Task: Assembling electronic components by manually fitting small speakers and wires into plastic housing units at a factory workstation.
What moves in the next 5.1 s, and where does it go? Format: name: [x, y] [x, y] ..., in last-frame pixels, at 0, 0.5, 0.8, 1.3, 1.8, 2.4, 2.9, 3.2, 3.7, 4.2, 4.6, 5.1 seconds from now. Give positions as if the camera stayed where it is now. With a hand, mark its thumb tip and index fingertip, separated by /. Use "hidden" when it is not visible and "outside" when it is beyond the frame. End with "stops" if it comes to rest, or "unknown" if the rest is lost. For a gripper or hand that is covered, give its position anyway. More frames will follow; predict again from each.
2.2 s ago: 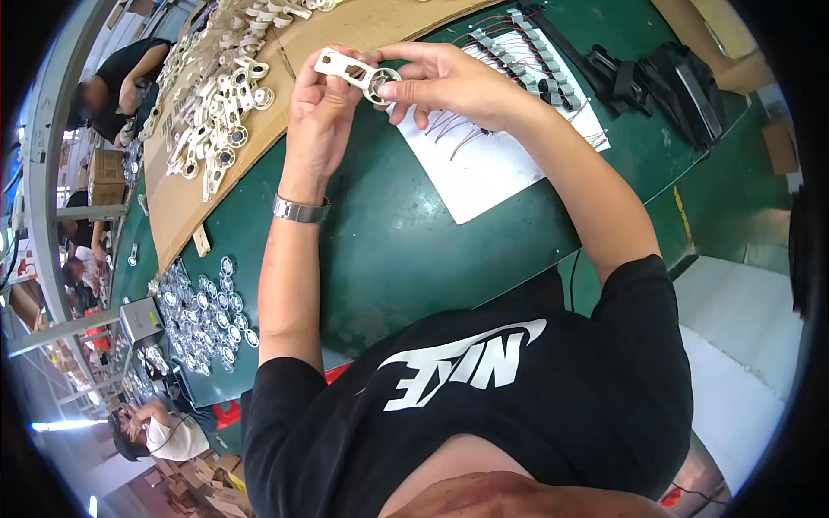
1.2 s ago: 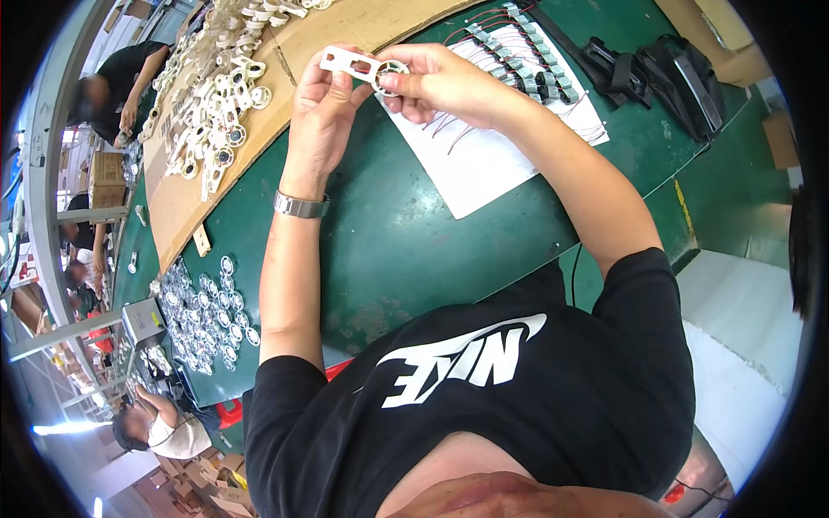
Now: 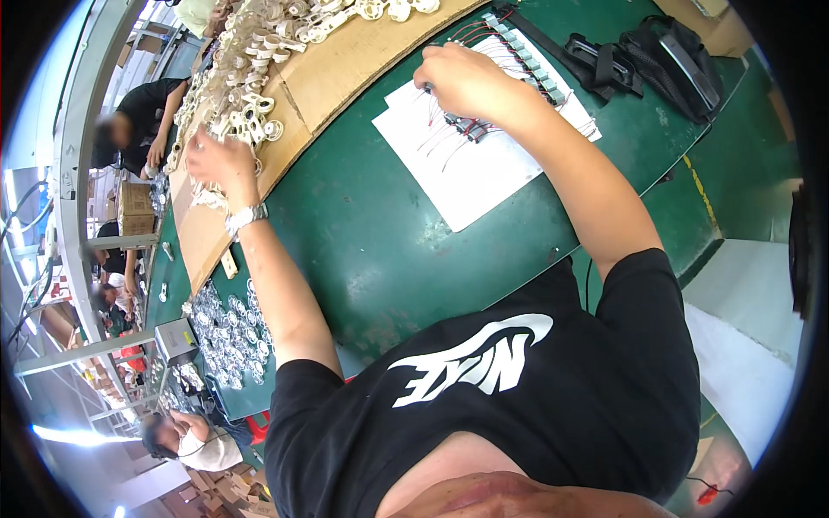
white plastic housing: hidden hidden [320, 43] [315, 82] [340, 86] [364, 86] [360, 92] [355, 85] [357, 95] [357, 97] [356, 95] [349, 93]
small wired component: [429, 88] [426, 83] [427, 77] [386, 68] [387, 85] [387, 88] [383, 95] [376, 91] [378, 103] [379, 106] [379, 104] [371, 104]
left hand: [226, 139]/[201, 126] [335, 42]/[326, 20] [319, 47]/[317, 35] [297, 79]/[305, 62] [318, 82]/[326, 65] [352, 88]/[350, 68] [345, 94]/[343, 70] [337, 92]/[339, 66] [334, 94]/[350, 73] [332, 102]/[340, 72] [335, 102]/[337, 72] [325, 96]/[329, 68]
right hand: [443, 89]/[427, 85] [427, 90]/[431, 74] [430, 84]/[424, 80] [391, 74]/[382, 61] [382, 90]/[378, 77] [385, 96]/[389, 84] [378, 102]/[381, 78] [366, 105]/[358, 87] [368, 115]/[353, 99] [373, 117]/[354, 99] [370, 117]/[357, 102] [362, 109]/[350, 99]

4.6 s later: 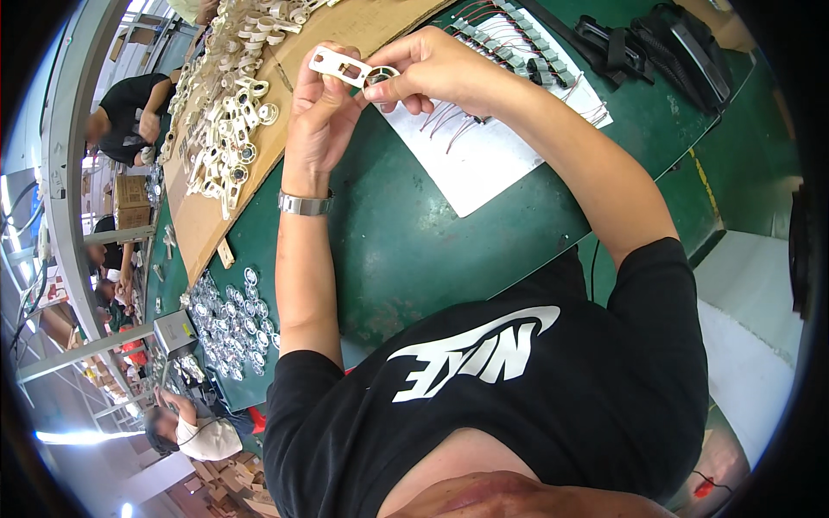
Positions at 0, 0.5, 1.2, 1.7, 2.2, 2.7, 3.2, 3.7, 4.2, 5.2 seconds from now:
white plastic housing: [356, 73] [349, 71] [355, 71] [348, 74] [346, 72] [287, 59] hidden hidden hidden hidden
small wired component: [381, 82] [373, 82] [378, 82] [370, 87] [368, 85] [309, 65] hidden hidden hidden hidden
small wired component: hidden hidden hidden hidden hidden hidden [440, 74] [427, 69] [421, 60] [407, 43]
left hand: [334, 79]/[337, 49] [323, 74]/[328, 45] [332, 73]/[338, 47] [319, 76]/[326, 45] [318, 74]/[324, 44] [265, 62]/[265, 40] [205, 120]/[189, 110] [282, 38]/[293, 28] [282, 42]/[285, 37] [271, 48]/[259, 41]
right hand: [372, 96]/[358, 80] [363, 87]/[350, 77] [371, 82]/[357, 82] [366, 76]/[352, 82] [357, 77]/[350, 88] [401, 19]/[399, 12] [463, 65]/[444, 63] [447, 75]/[426, 60] [445, 77]/[425, 58] [419, 61]/[420, 51]

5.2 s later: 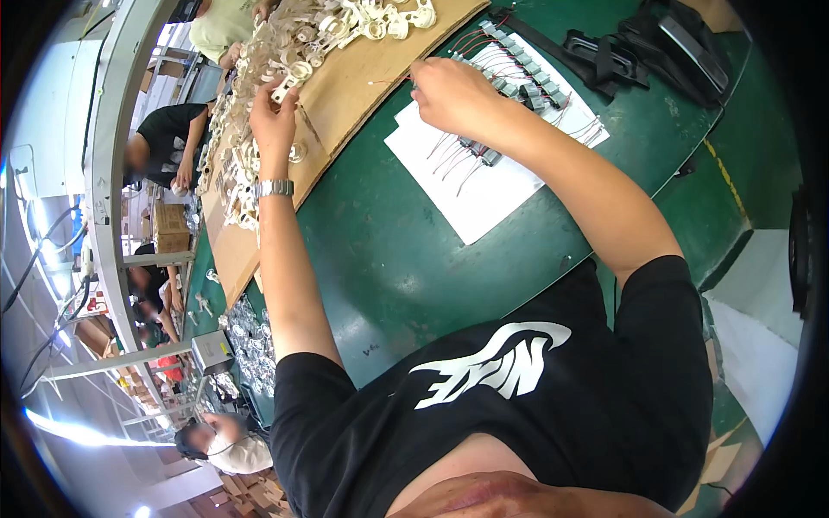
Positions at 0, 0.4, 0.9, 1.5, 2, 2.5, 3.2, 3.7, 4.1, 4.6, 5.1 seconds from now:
white plastic housing: [290, 82] [342, 105] [366, 110] [366, 106] [374, 111] [380, 113] [367, 113] [368, 109] [375, 114] [367, 113] [365, 115]
small wired component: [414, 80] [397, 97] [390, 102] [389, 98] [401, 104] [398, 108] [389, 107] [389, 105] [396, 111] [390, 111] [387, 114]
left hand: [294, 90]/[284, 83] [340, 113]/[335, 99] [367, 118]/[360, 100] [369, 115]/[362, 100] [378, 118]/[370, 102] [384, 119]/[377, 103] [369, 115]/[368, 102] [363, 116]/[361, 100] [373, 120]/[371, 103] [360, 114]/[363, 102] [363, 117]/[362, 104]
right hand: [427, 96]/[428, 87] [395, 107]/[389, 84] [391, 112]/[389, 96] [393, 103]/[387, 90] [402, 111]/[405, 96] [401, 114]/[402, 98] [396, 113]/[393, 98] [386, 117]/[382, 85] [387, 121]/[378, 106] [384, 123]/[375, 115] [382, 113]/[376, 116]

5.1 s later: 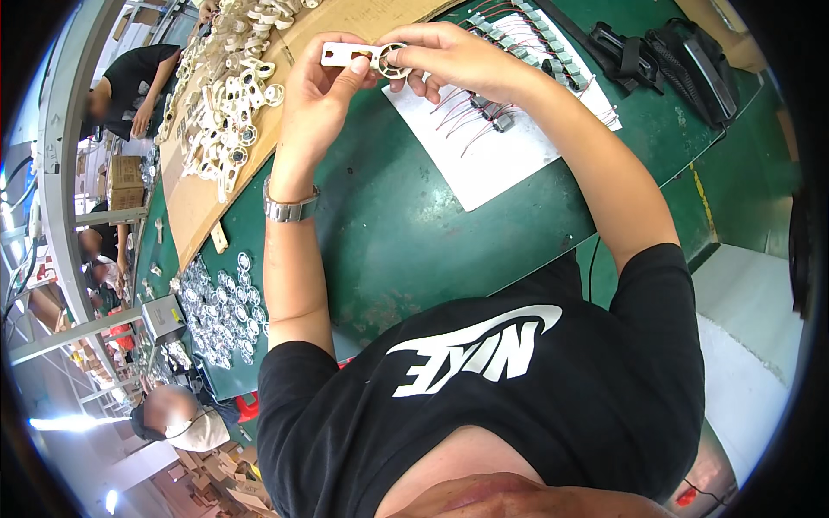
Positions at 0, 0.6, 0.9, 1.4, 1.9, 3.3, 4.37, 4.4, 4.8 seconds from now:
white plastic housing: [368, 57] [255, 82] [222, 95] hidden hidden hidden hidden hidden hidden
small wired component: [394, 60] [272, 92] hidden hidden hidden hidden hidden hidden hidden
white plastic housing: hidden hidden hidden hidden hidden [358, 37] [377, 37] stops
small wired component: hidden [464, 14] [477, 17] [473, 24] [461, 18] [422, 35] [436, 19] [437, 19] [417, 33]
left hand: [367, 58]/[367, 44] [253, 75]/[238, 69] [229, 96]/[208, 106] [356, 7]/outside outside [335, 34]/[341, 35] [352, 33]/[357, 34] [353, 33]/[358, 34] [361, 33]/[366, 34]
right hand: [390, 57]/[377, 62] [470, 9]/[462, 4] [490, 7]/[480, 1] [481, 21]/[470, 10] [465, 23]/[465, 8] [422, 37]/[417, 22] [432, 16]/[440, 9] [434, 14]/[441, 7] [410, 37]/[409, 22]

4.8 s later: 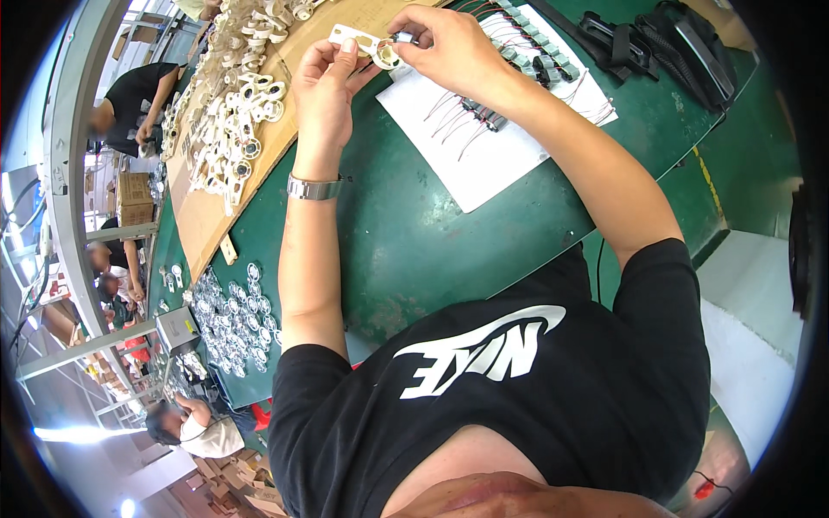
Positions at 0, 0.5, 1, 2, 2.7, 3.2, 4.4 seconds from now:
small wired component: [405, 39] [410, 43] [395, 52] [398, 54] [395, 57] [396, 56] [382, 53]
left hand: [350, 44]/[356, 45] [361, 44]/[361, 43] [360, 44]/[360, 42] [355, 43]/[357, 38] [350, 43]/[354, 38] [351, 41]/[355, 41] [330, 41]/[339, 39]
right hand: [399, 44]/[397, 29] [404, 49]/[407, 30] [399, 57]/[401, 38] [382, 69]/[377, 49] [379, 69]/[377, 51] [377, 60]/[370, 50] [378, 45]/[363, 50]

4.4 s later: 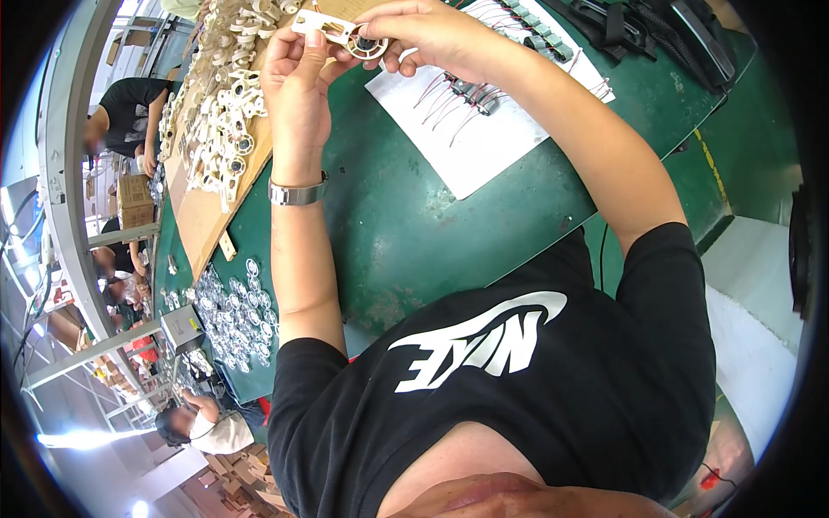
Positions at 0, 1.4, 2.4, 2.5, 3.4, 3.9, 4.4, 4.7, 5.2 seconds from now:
white plastic housing: hidden hidden [338, 28] [341, 29] [362, 35] [371, 35] stops
small wired component: hidden [452, 24] [409, 7] [409, 11] [401, 17] [411, 15] [402, 22] [390, 27] [394, 32]
left hand: [313, 33]/[322, 30] outside [317, 42]/[328, 34] [319, 41]/[329, 34] [342, 42]/[346, 35] [351, 44]/[352, 37] [357, 42]/[351, 33] [360, 46]/[346, 34] [357, 45]/[354, 41]
right hand: [361, 33]/[348, 39] [461, 31]/[453, 12] [394, 12]/[395, 9] [393, 11]/[393, 2] [405, 23]/[394, 10] [423, 13]/[418, 10] [408, 20]/[401, 13] [397, 37]/[389, 22] [404, 38]/[400, 22]

